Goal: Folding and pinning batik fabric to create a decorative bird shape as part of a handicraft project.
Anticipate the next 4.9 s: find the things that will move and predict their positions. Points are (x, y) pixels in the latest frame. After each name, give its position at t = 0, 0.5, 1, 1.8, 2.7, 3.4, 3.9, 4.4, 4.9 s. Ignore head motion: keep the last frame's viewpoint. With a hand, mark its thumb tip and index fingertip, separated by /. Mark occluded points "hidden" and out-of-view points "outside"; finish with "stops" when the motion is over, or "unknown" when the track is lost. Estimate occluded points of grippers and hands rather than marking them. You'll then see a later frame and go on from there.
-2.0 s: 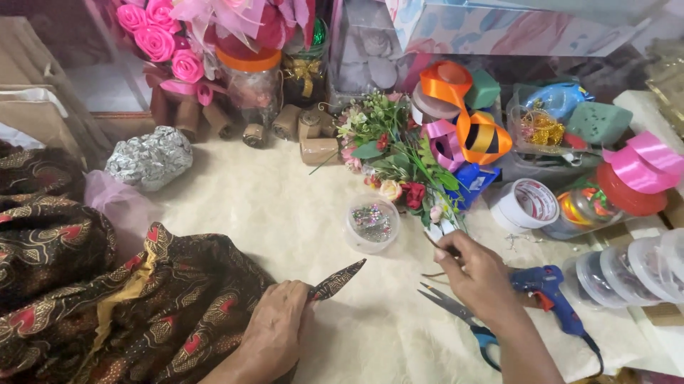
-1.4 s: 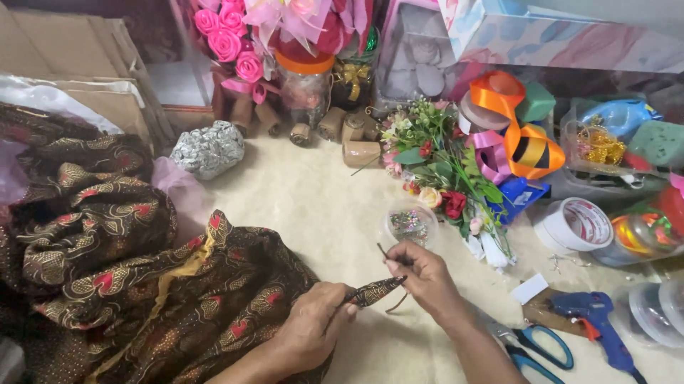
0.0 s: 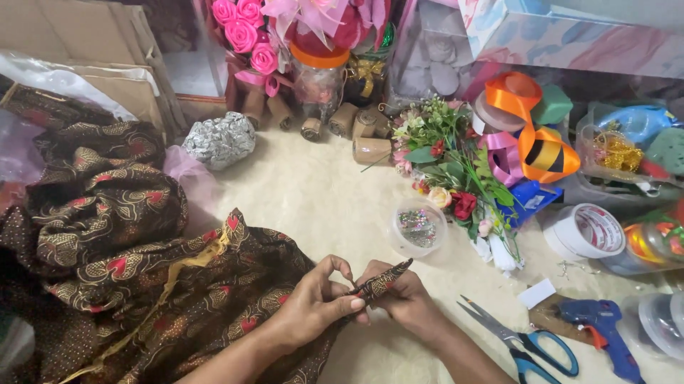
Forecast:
brown patterned batik fabric: (182, 283) (182, 284) (184, 285) (182, 281) (182, 275) (181, 273) (186, 272) stops
thin brown twist tie: (356, 291) (366, 299) (376, 307) (377, 306) (407, 329) (419, 338) (427, 340) (400, 283) (388, 281)
left hand: (361, 300)/(348, 283) (362, 296)/(350, 292) (366, 290)/(357, 294) (363, 305)/(366, 306) (383, 304)/(386, 305) (393, 310)/(390, 305) (395, 317)/(400, 313) (392, 308)/(389, 309) (391, 306)/(390, 302)
right hand: (359, 292)/(356, 299) (358, 296)/(355, 298) (391, 317)/(389, 322) (381, 305)/(382, 311) (400, 300)/(399, 310) (411, 314)/(414, 323) (406, 306)/(408, 314) (399, 283)/(399, 280) (396, 304)/(395, 305)

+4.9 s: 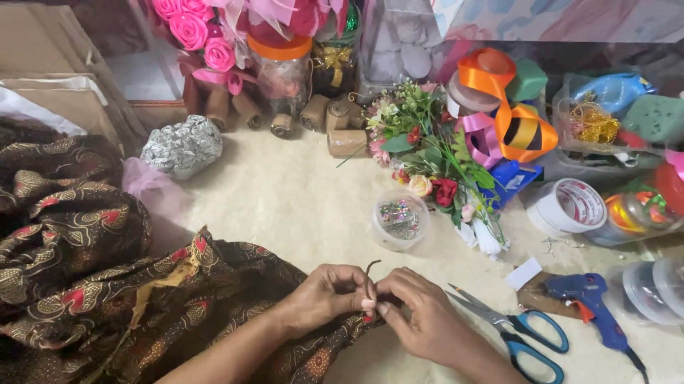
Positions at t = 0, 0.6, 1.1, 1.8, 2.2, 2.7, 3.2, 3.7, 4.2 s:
thin brown twist tie: (369, 279) (367, 276) (376, 280) (371, 277) (367, 280) (373, 293) stops
left hand: (374, 304)/(373, 301) (374, 304)/(372, 300) (382, 307)/(376, 306) (377, 297)/(368, 295) (376, 303)/(366, 297) (372, 303)/(364, 302) (368, 300)/(366, 300) (353, 310)/(363, 309) (356, 308)/(354, 309)
right hand: (379, 303)/(378, 303) (380, 298)/(382, 304) (392, 295)/(388, 300) (390, 300)/(386, 305) (378, 321)/(375, 307) (388, 307)/(382, 306) (372, 310)/(375, 300) (373, 320)/(371, 303) (378, 318)/(373, 307)

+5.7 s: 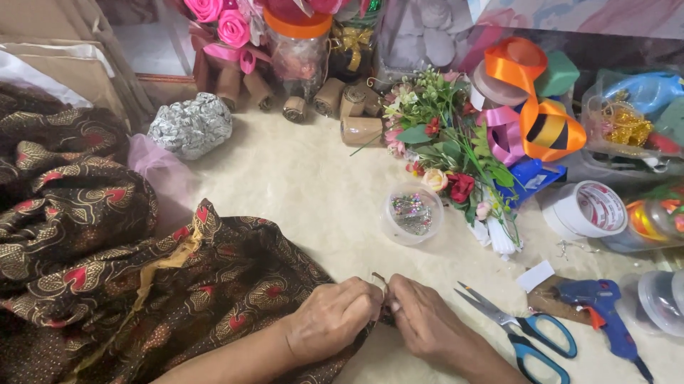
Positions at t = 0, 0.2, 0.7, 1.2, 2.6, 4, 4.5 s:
thin brown twist tie: (382, 283) (386, 283) (373, 282) (373, 282) (371, 254) (378, 276) hidden
left hand: (371, 301)/(370, 310) (371, 299)/(371, 301) (365, 306)/(381, 301) (377, 314)/(375, 312) (368, 287)/(368, 277) (370, 307)/(375, 305) (370, 323)/(399, 254)
right hand: (397, 305)/(397, 309) (397, 304)/(393, 308) (397, 311)/(394, 314) (392, 312)/(387, 313) (378, 321)/(382, 330) (395, 318)/(392, 325) (382, 319)/(390, 327)

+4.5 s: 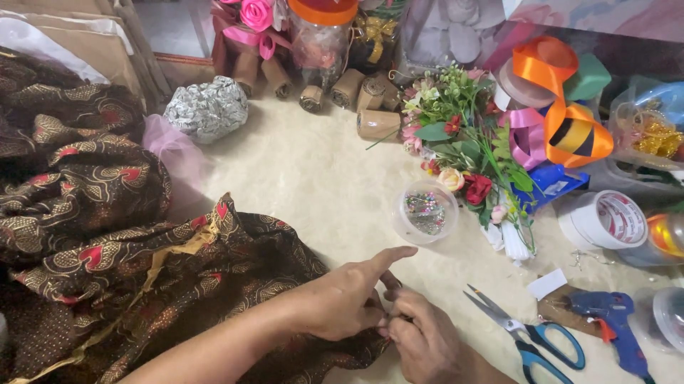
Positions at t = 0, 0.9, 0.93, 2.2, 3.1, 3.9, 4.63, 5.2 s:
thin brown twist tie: hidden hidden hidden (394, 332) (395, 301) (409, 300) (399, 317) (391, 331)
left hand: (382, 320)/(415, 252) (376, 310)/(396, 271) (376, 309)/(392, 279) (387, 335)/(389, 325) (392, 317)/(392, 314) (396, 311)/(392, 311) (386, 310)/(390, 311) (387, 311)/(384, 316)
right hand: (392, 316)/(400, 325) (398, 317)/(401, 326) (399, 318)/(400, 326) (405, 318)/(403, 322) (398, 300)/(386, 301) (429, 292)/(432, 308) (392, 331)/(387, 336) (413, 305)/(404, 302)

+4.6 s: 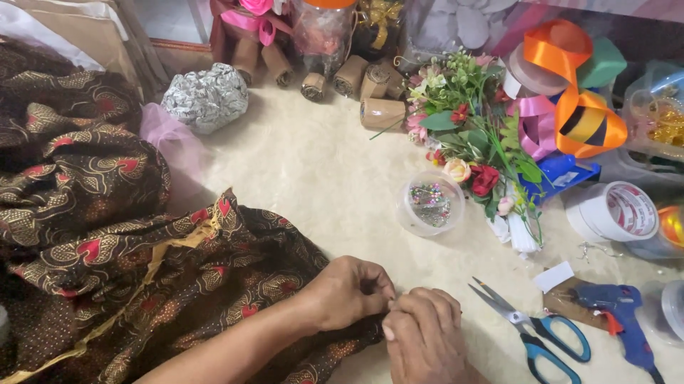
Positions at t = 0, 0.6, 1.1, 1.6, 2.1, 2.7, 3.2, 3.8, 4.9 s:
thin brown twist tie: (402, 310) (394, 324) (394, 321) (395, 328) (396, 318) (394, 319) (396, 313) (394, 310) (398, 304)
left hand: (389, 303)/(392, 304) (389, 304)/(387, 309) (378, 305)/(370, 308) (389, 300)/(389, 299) (397, 296)/(389, 295) stops
right hand: (395, 324)/(390, 329) (416, 298)/(407, 295) (402, 304)/(399, 312) (411, 295)/(395, 294) (404, 303)/(405, 309) (425, 281)/(429, 287) (402, 303)/(407, 308) stops

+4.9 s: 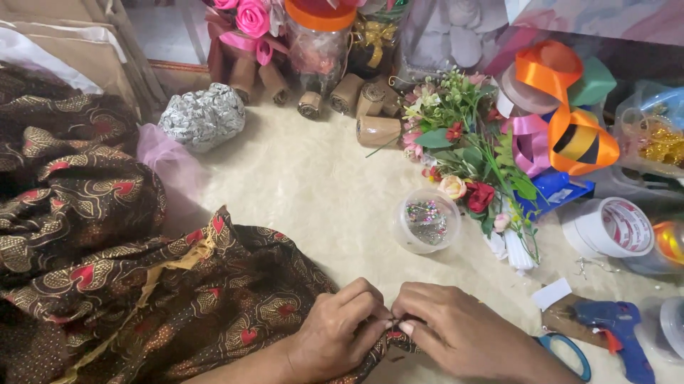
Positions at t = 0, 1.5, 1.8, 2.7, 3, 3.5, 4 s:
thin brown twist tie: (393, 324) (395, 323) (391, 343) (391, 330) (389, 332) (389, 326) (387, 319)
right hand: (402, 324)/(406, 330) (411, 326)/(414, 331) (433, 304)/(430, 308) (399, 320)/(400, 329) (395, 321)/(400, 331) (398, 318)/(401, 329) (395, 313)/(394, 320)

